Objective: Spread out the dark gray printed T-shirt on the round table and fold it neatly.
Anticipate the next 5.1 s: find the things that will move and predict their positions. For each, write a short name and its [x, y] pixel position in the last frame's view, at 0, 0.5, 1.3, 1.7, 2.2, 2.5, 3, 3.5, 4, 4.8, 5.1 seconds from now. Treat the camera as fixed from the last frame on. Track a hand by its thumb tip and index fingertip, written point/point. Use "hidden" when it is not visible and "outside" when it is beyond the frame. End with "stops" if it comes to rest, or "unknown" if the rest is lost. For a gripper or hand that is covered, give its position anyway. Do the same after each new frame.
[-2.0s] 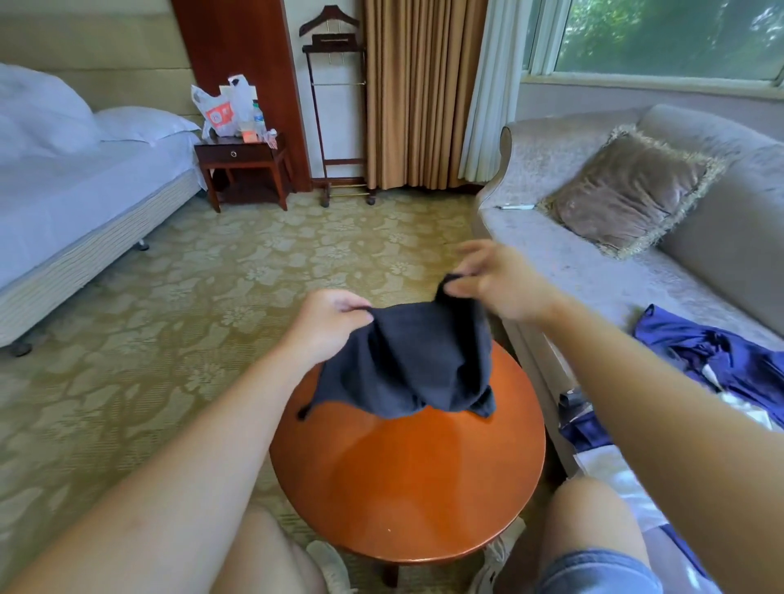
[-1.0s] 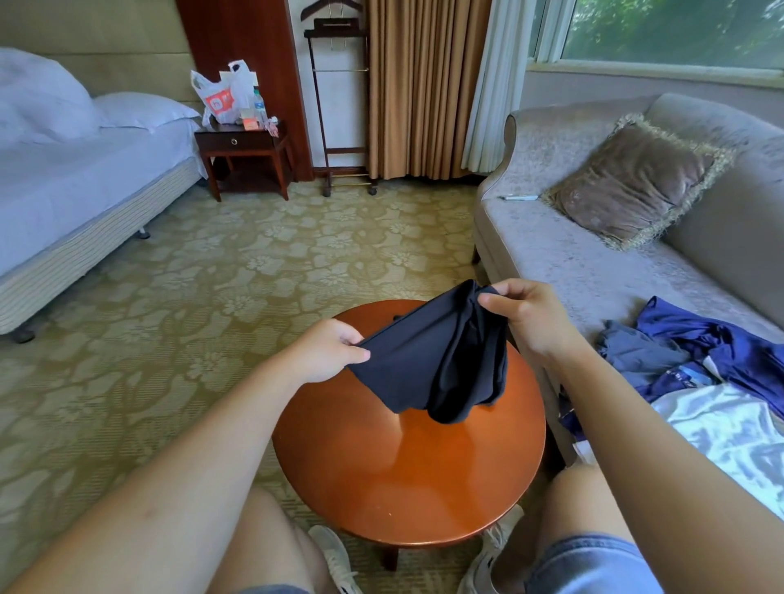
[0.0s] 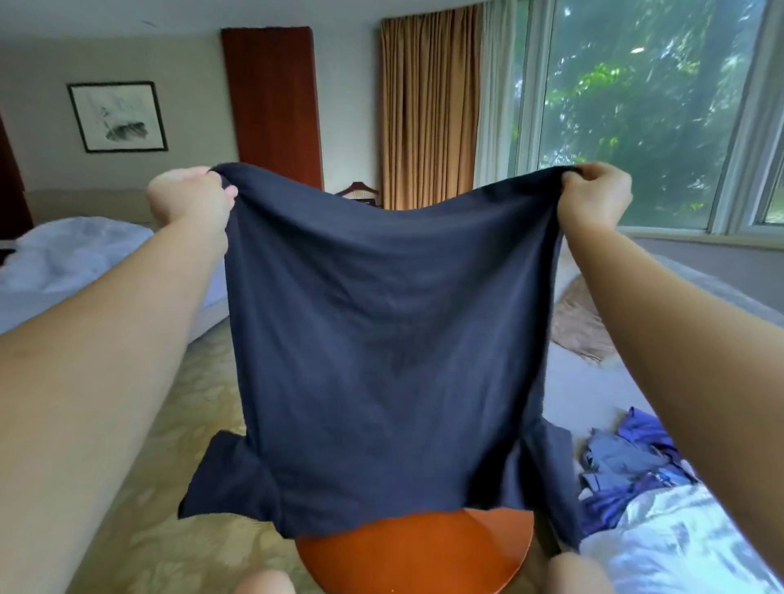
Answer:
dark gray printed T-shirt: [390, 361] [423, 426] [397, 309] [423, 455] [413, 501] [411, 511] [413, 507] [422, 503] [413, 504] [418, 511] [416, 511]
right hand: [575, 177]/[564, 168] [529, 276]/[529, 278] [556, 235]/[553, 230] [567, 397]/[560, 398] [517, 458]/[512, 458] [436, 480]/[451, 460] [427, 495]/[441, 471] [448, 530]/[456, 506] [447, 512]/[455, 500] [450, 525]/[469, 504] [452, 526]/[464, 498]

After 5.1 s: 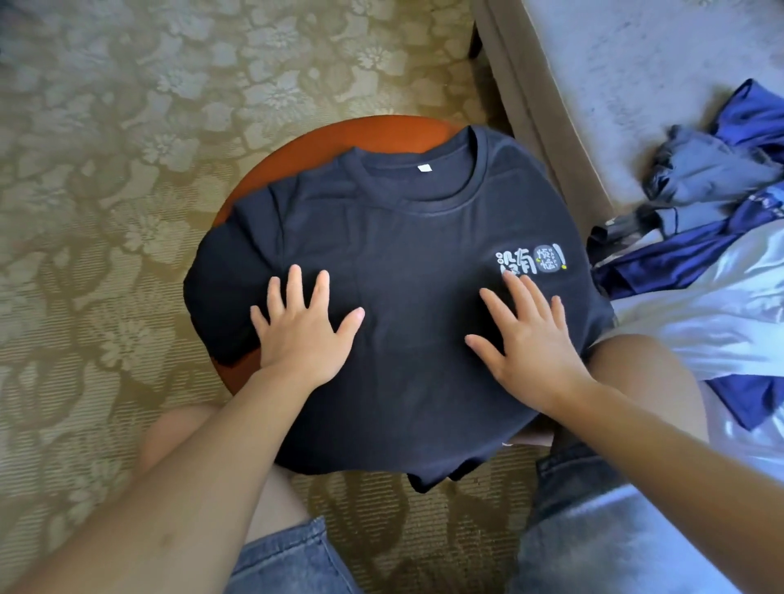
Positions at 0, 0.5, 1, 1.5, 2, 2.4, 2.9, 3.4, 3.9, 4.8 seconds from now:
dark gray printed T-shirt: [410, 312] [419, 323] [432, 321] [425, 310] [422, 309] [408, 318] [393, 312] [419, 311] [393, 309] [396, 307]
left hand: [354, 303]/[318, 265] [260, 284]/[213, 254] [284, 274]/[216, 229] [262, 270]/[203, 229] [249, 278]/[212, 238] [201, 284]/[178, 255] [166, 258]/[124, 184] [320, 270]/[280, 225] [299, 294]/[255, 255] [470, 277]/[439, 233]
right hand: [468, 334]/[486, 286] [366, 282]/[385, 235] [393, 267]/[413, 225] [391, 269]/[412, 226] [403, 314]/[421, 262] [365, 302]/[383, 257] [361, 281]/[379, 230] [382, 290]/[399, 243] [398, 305]/[409, 254] [585, 265]/[600, 232]

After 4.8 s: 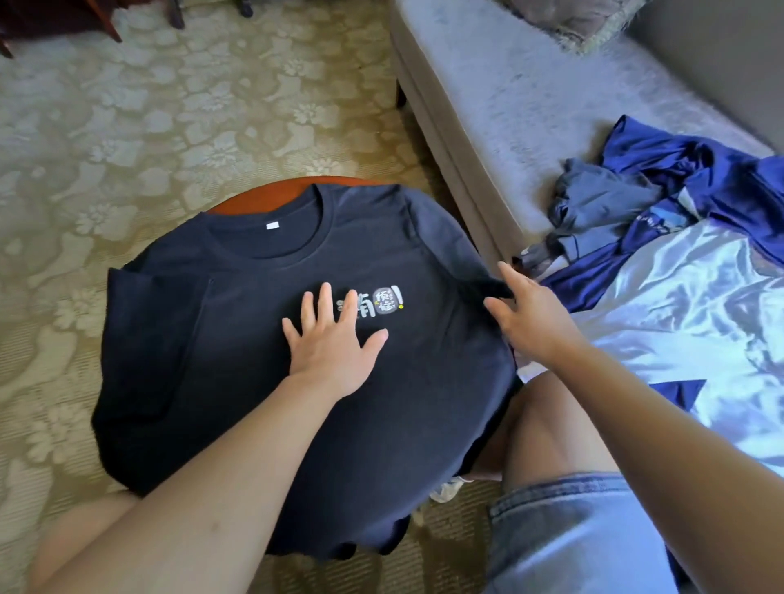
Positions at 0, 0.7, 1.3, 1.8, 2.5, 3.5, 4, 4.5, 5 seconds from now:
dark gray printed T-shirt: [312, 367] [312, 356] [307, 360] [301, 372] [313, 353] [317, 384] [301, 392] [315, 350] [307, 366]
left hand: [381, 327]/[349, 286] [429, 306]/[402, 269] [429, 306]/[400, 269] [338, 303]/[315, 262] [253, 329]/[206, 305] [185, 451]/[109, 437] [92, 388]/[112, 361] [172, 403]/[109, 376] [147, 507]/[90, 464]
right hand: [486, 301]/[497, 267] [506, 265]/[518, 270] [498, 233]/[493, 220] [424, 325]/[393, 298] [400, 322]/[415, 292] [505, 339]/[523, 313] [489, 283]/[468, 275] [469, 324]/[484, 300] [504, 357]/[509, 344]

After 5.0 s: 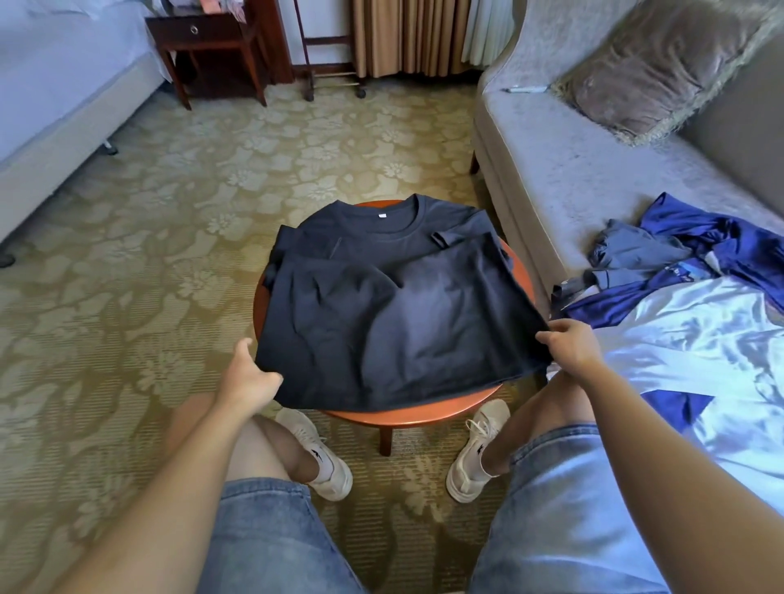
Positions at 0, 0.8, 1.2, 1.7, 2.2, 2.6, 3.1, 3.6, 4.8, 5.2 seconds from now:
dark gray printed T-shirt: [394, 309] [398, 308] [394, 317] [406, 372] [401, 351] [394, 278] [389, 286] [394, 285] [411, 291] [407, 291]
left hand: [276, 373]/[247, 339] [308, 305]/[316, 290] [303, 305]/[310, 298] [267, 333]/[276, 330] [213, 286]/[223, 285] [198, 195]/[205, 193] [268, 198]/[246, 192] [333, 281]/[307, 264] [311, 300]/[268, 273] [294, 298]/[295, 266]
right hand: [537, 336]/[542, 331] [514, 303]/[505, 289] [518, 287]/[505, 285] [556, 304]/[535, 303] [608, 266]/[593, 273] [571, 178]/[568, 175] [490, 193]/[508, 179] [454, 275]/[474, 258] [445, 291]/[466, 272] [444, 292]/[465, 270]

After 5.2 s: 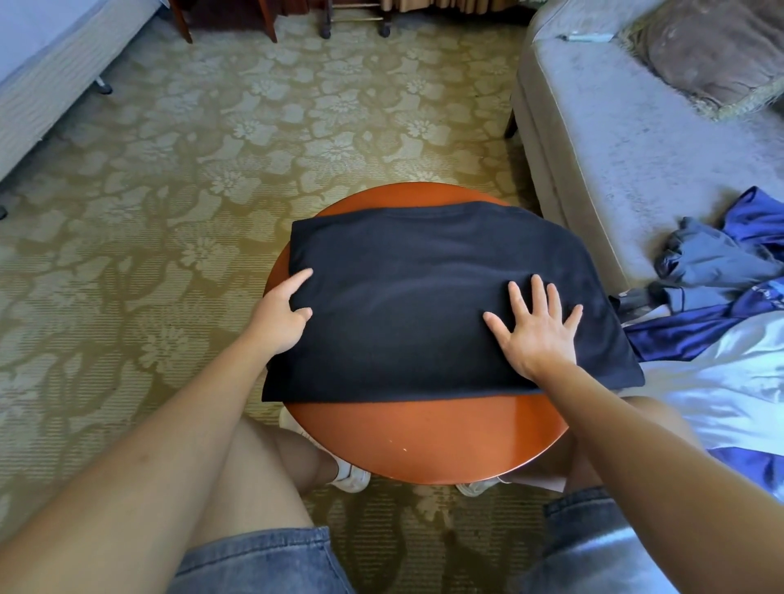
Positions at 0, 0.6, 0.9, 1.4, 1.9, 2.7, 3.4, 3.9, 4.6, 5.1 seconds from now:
dark gray printed T-shirt: [443, 306] [388, 300] [441, 300] [472, 296] [465, 300] [456, 307] [453, 312] [446, 305] [418, 303] [418, 304]
left hand: [307, 308]/[310, 267] [274, 274]/[272, 229] [406, 240]/[391, 178] [474, 330]/[453, 295] [484, 348]/[458, 303] [348, 355]/[351, 331] [393, 347]/[379, 319] [361, 310]/[358, 298] [410, 335]/[377, 294] [357, 291]/[326, 262]
right hand: [489, 311]/[514, 282] [423, 313]/[441, 278] [526, 320]/[533, 296] [548, 337]/[553, 316] [532, 337]/[551, 303] [515, 355]/[535, 315] [515, 363]/[526, 323] [519, 349]/[523, 317] [483, 268]/[503, 235] [472, 309]/[490, 285]

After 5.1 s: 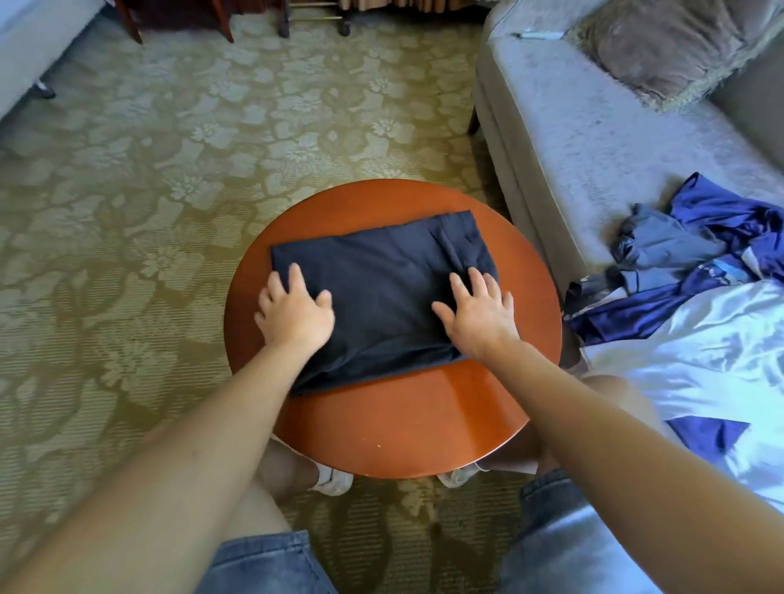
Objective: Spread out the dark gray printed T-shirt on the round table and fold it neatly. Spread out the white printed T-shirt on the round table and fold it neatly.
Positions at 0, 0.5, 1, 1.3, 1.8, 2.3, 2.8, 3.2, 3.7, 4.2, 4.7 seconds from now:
dark gray printed T-shirt: [386, 300] [401, 321] [401, 324] [396, 327] [399, 339] [398, 348] [627, 369] outside outside stops
white printed T-shirt: [717, 367] [717, 367] [717, 367] [717, 367] [717, 367] [717, 367] [717, 367] [717, 367] [779, 426] outside [780, 434]
left hand: [323, 291]/[290, 264] [359, 332]/[321, 296] [332, 326]/[283, 295] [321, 327]/[299, 281] [325, 347]/[323, 320] [318, 355]/[317, 326] [650, 349]/[679, 288] outside outside [694, 392]/[681, 362] [692, 392]/[691, 388]
right hand: [439, 302]/[455, 277] [482, 312]/[527, 281] [484, 323]/[500, 273] [485, 326]/[485, 286] [504, 337]/[504, 313] [512, 365]/[512, 338] outside unknown

